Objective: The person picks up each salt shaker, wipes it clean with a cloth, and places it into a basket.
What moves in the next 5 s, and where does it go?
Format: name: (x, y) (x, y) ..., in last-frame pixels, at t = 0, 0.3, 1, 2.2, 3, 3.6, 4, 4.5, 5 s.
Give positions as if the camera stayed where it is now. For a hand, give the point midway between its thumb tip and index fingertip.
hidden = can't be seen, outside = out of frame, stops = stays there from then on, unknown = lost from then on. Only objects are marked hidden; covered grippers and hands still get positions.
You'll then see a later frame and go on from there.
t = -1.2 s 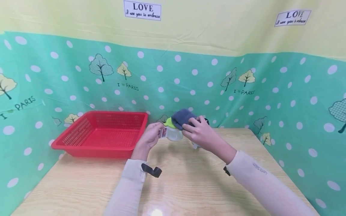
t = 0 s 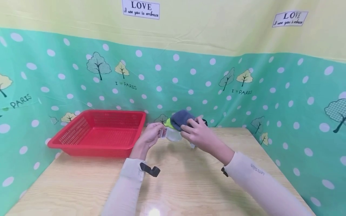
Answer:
salt shaker with green lid: (173, 131) (174, 133) (171, 127) (176, 126) (171, 122) (170, 118) stops
dark blue-gray cloth: (182, 119) (174, 116) (186, 116) (187, 113) (187, 123) (178, 134) (171, 139) (182, 132) (196, 121)
left hand: (162, 130) (163, 129) (159, 128) (161, 127) (158, 124) (158, 122) (157, 122) (156, 121) (155, 121)
right hand: (183, 133) (175, 128) (185, 128) (189, 117) (190, 133) (180, 143) (176, 142) (185, 131) (201, 123)

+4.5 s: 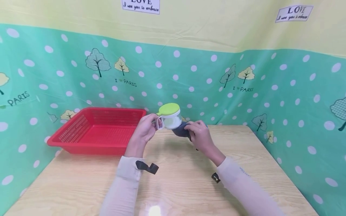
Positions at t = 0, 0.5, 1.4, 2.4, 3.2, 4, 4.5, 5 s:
salt shaker with green lid: (170, 116) (170, 116) (118, 122) (120, 125) (124, 128) stops
dark blue-gray cloth: (182, 130) (196, 119) (221, 121) (223, 136) stops
left hand: (156, 119) (154, 118) (104, 122) (108, 122) (113, 127) (105, 133) (114, 120) (148, 116)
right hand: (185, 129) (202, 121) (226, 123) (225, 139) stops

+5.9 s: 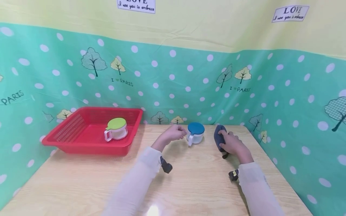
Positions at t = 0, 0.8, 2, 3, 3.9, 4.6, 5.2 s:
salt shaker with blue lid: (196, 133) (196, 133) (184, 128) (170, 123) (172, 125) (167, 122) (172, 121)
dark blue-gray cloth: (220, 137) (219, 137) (210, 123) (184, 118) (185, 118) (182, 127) (186, 120)
left hand: (184, 134) (190, 139) (171, 129) (157, 125) (156, 127) (155, 124) (157, 123)
right hand: (218, 139) (219, 139) (210, 126) (186, 124) (186, 125) (185, 134) (187, 125)

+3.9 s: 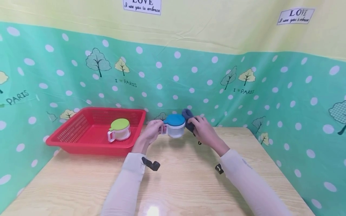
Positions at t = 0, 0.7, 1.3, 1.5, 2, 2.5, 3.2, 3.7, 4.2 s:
salt shaker with blue lid: (175, 126) (171, 123) (175, 123) (176, 122) (172, 121) (172, 123) (174, 123) (172, 121) (172, 120)
dark blue-gray cloth: (189, 119) (186, 128) (189, 121) (189, 123) (187, 126) (185, 128) (188, 122) (182, 127) (177, 132)
right hand: (190, 126) (189, 136) (191, 127) (190, 128) (189, 134) (188, 134) (186, 130) (180, 137) (174, 141)

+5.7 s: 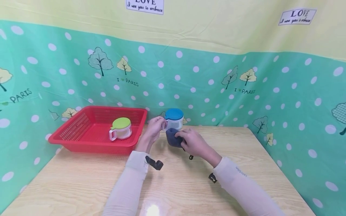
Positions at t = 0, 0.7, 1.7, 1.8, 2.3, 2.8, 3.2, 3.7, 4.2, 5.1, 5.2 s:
salt shaker with blue lid: (174, 119) (175, 118) (175, 118) (176, 118) (177, 120) (178, 122) (179, 123) (179, 125) (180, 126) stops
dark blue-gray cloth: (173, 137) (183, 134) (179, 137) (178, 137) (187, 133) (191, 130) (193, 128) (191, 119) (192, 120) (192, 117) (191, 116)
right hand: (178, 140) (187, 134) (182, 142) (181, 142) (190, 134) (192, 131) (192, 128) (194, 122) (194, 122) (198, 120) (197, 120)

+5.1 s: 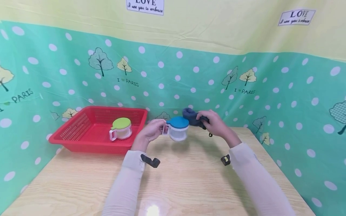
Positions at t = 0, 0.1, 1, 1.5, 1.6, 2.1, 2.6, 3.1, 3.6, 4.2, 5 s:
salt shaker with blue lid: (178, 128) (179, 128) (176, 127) (177, 127) (176, 127) (179, 128) (179, 128) (175, 126) (179, 127) (174, 124) (172, 118)
dark blue-gray cloth: (192, 117) (191, 116) (186, 114) (185, 113) (184, 114) (183, 115) (184, 114) (185, 116) (184, 112) (185, 117) (188, 118)
left hand: (164, 126) (165, 127) (164, 125) (166, 125) (165, 125) (169, 126) (168, 125) (165, 124) (167, 124) (164, 123) (160, 120)
right hand: (198, 120) (198, 120) (189, 125) (184, 124) (184, 126) (184, 125) (185, 126) (186, 128) (186, 120) (181, 131) (186, 123)

